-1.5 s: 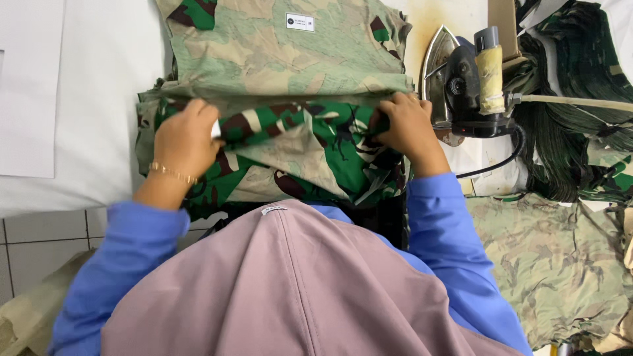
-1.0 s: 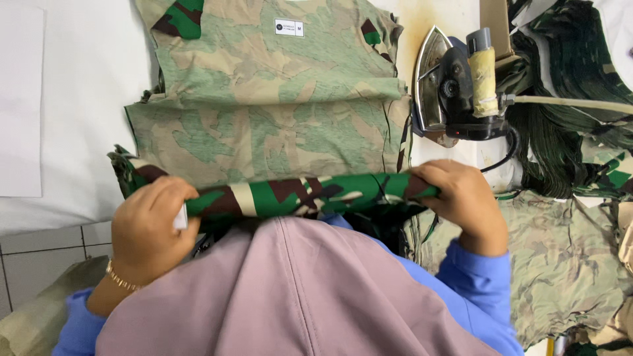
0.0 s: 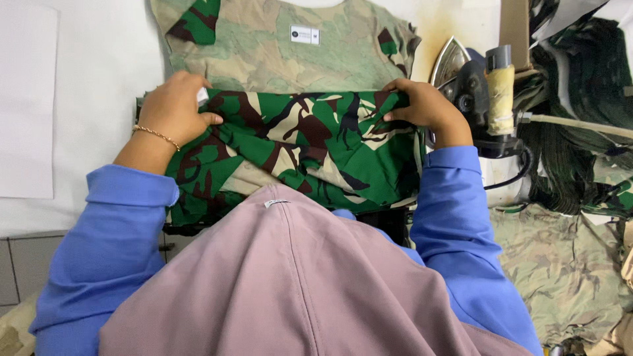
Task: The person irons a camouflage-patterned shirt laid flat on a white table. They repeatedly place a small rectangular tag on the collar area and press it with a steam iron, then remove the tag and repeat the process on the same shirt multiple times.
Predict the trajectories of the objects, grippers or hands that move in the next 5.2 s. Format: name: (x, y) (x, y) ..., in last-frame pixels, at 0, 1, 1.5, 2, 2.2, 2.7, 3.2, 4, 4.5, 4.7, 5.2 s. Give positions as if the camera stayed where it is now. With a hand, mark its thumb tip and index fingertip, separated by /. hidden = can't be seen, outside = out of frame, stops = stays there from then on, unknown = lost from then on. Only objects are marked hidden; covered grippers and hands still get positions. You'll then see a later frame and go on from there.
camouflage shirt panel: (287, 148) (293, 161) (311, 156) (289, 41) (290, 47) (284, 36) (290, 46) (292, 46) (292, 49) (291, 44) (287, 52)
bunch of white labels: (202, 95) hidden hidden (184, 0) (184, 16) hidden hidden (158, 15) (155, 39) (122, 8) (140, 16)
left hand: (219, 123)/(208, 92) (237, 160)/(248, 141) (231, 145)/(237, 142) (188, 6)/(191, 1) (211, 19)/(188, 22) outside (200, 39)/(175, 33) (175, 15)/outside (172, 29)/(168, 29) outside/(138, 4) (181, 36)/(165, 29)
right hand: (384, 118)/(383, 91) (343, 195)/(342, 179) (400, 178)/(394, 162) (398, 6)/outside (363, 22)/(391, 4) (417, 9)/(420, 9) (384, 53)/(408, 9) (411, 49)/(412, 4) (414, 65)/(413, 28) (432, 44)/outside (399, 62)/(394, 32)

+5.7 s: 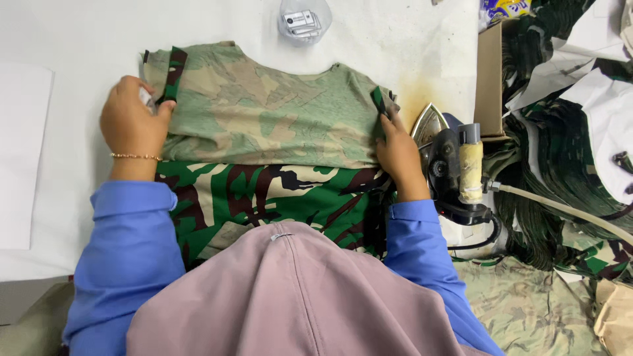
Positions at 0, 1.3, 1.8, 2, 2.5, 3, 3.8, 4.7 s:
bunch of white labels: (146, 97) (264, 76) (209, 77) (232, 92) (231, 104) (244, 128) (256, 217) (255, 212)
left hand: (170, 104)/(147, 95) (255, 72)/(260, 66) (235, 89)/(208, 68) (253, 106)/(230, 78) (256, 132)/(241, 77) (249, 148)/(247, 112) (255, 224)/(266, 177) (265, 207)/(273, 181)
right hand: (381, 143)/(383, 116) (308, 79)/(310, 74) (338, 95)/(350, 66) (316, 117)/(330, 83) (309, 126)/(324, 79) (310, 154)/(321, 98) (293, 219)/(286, 209) (300, 214)/(299, 209)

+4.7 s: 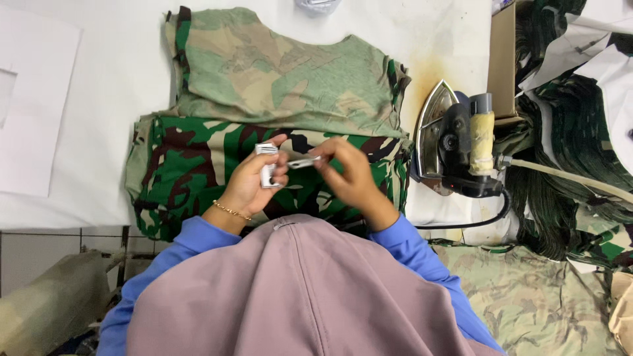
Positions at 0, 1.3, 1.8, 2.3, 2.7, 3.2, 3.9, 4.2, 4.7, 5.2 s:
steam iron: (459, 141) (459, 141) (459, 141) (459, 141) (459, 141) (459, 141) (357, 77) (307, 53) (456, 115) (465, 141)
bunch of white labels: (267, 164) (278, 69) (280, 91) (279, 81) (283, 85) (201, 96) (219, 153) (220, 152) (230, 155) (229, 158)
small white size label: (306, 161) (297, 57) (298, 57) (301, 58) (303, 62) stops
left hand: (278, 158)/(285, 136) (284, 71)/(285, 51) (277, 98)/(280, 84) (281, 84)/(286, 69) (282, 90)/(291, 69) (230, 102)/(211, 53) (226, 141)/(225, 137) (225, 139)/(223, 138) (232, 145)/(228, 143) (227, 159)/(226, 148)
right hand: (312, 161)/(312, 155) (304, 65)/(308, 51) (312, 79)/(313, 68) (310, 92)/(309, 71) (308, 92)/(309, 70) (458, 84)/(484, 57) (341, 64)/(361, 41) (285, 30)/(310, 13) (444, 78)/(476, 81) (390, 143)/(416, 124)

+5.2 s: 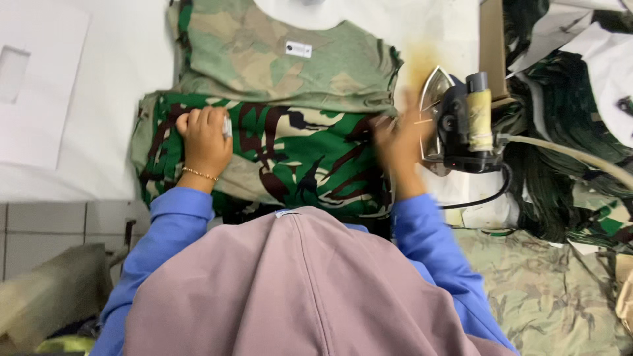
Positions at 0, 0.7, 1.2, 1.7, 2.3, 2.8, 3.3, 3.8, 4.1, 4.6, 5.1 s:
camouflage shirt panel: (272, 158) (260, 164) (239, 172) (270, 157) (276, 84) (285, 59) (274, 57) (277, 57) (276, 58) (280, 60) (281, 62)
bunch of white labels: (228, 127) (205, 169) (189, 168) (155, 139) (175, 42) outside (159, 28) (166, 25) (165, 32) (251, 9) (246, 8)
left hand: (225, 128)/(225, 116) (205, 175)/(206, 157) (191, 169)/(192, 161) (178, 141)/(177, 134) (191, 38)/(186, 34) (222, 5)/outside (180, 29)/(170, 25) (180, 31)/(170, 20) (179, 41)/(171, 31) (250, 14)/(246, 8) (244, 21)/(241, 2)
right hand: (384, 117)/(408, 96) (301, 159)/(299, 145) (262, 185)/(257, 167) (366, 181)/(364, 172) (373, 72)/(376, 68) (358, 34)/(378, 20) (370, 65)/(385, 46) (377, 68)/(382, 51) (380, 70)/(386, 53) (318, 23)/(314, 19) (316, 22)/(316, 19)

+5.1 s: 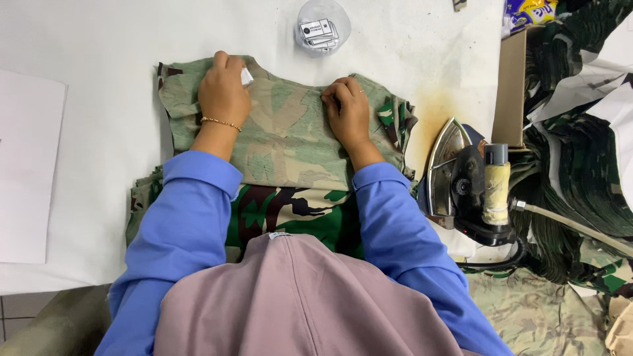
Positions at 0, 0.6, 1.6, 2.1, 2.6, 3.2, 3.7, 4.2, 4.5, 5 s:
bunch of white labels: (246, 76) (264, 89) (271, 117) (279, 123) (279, 123) (242, 148) (255, 220) (283, 279) (282, 273) (281, 264)
left hand: (244, 88)/(241, 71) (259, 79)/(261, 82) (278, 119)/(277, 92) (286, 126)/(290, 95) (287, 127)/(291, 96) (250, 164)/(246, 133) (261, 223)/(274, 199) (290, 286)/(301, 248) (287, 288)/(296, 240) (277, 260)/(295, 229)
right hand: (327, 96)/(327, 94) (334, 101)/(332, 92) (312, 94)/(313, 96) (301, 127)/(310, 88) (326, 121)/(336, 90) (325, 141)/(337, 114) (386, 172)/(401, 153) (293, 298)/(292, 290) (294, 296)/(296, 288) (297, 286)/(295, 278)

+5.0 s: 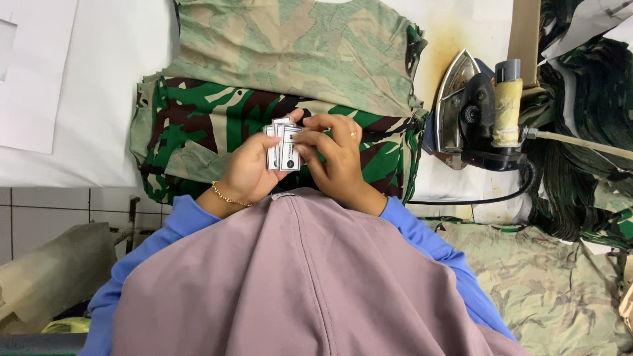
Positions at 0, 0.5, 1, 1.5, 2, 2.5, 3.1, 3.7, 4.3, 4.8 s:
bunch of white labels: (283, 145) (295, 158) (302, 168) (302, 171) (292, 165) (292, 177) (281, 25) (290, 22) stops
small white size label: hidden hidden hidden (317, 161) (334, 129) (335, 120) (313, 12) stops
left hand: (279, 136)/(299, 113) (291, 176)/(300, 126) (308, 177)/(323, 147) (306, 158)/(326, 155) (294, 151)/(309, 141) (301, 192)/(308, 175) (288, 27)/(291, 25) (298, 28)/(301, 2) stops
right hand: (298, 143)/(296, 137) (303, 149)/(294, 138) (315, 153)/(319, 153) (317, 154)/(330, 149) (346, 120)/(347, 110) (342, 117)/(347, 108) (320, 6)/(324, 3) (318, 23)/(321, 5) (320, 25)/(324, 9) (322, 25)/(326, 8)

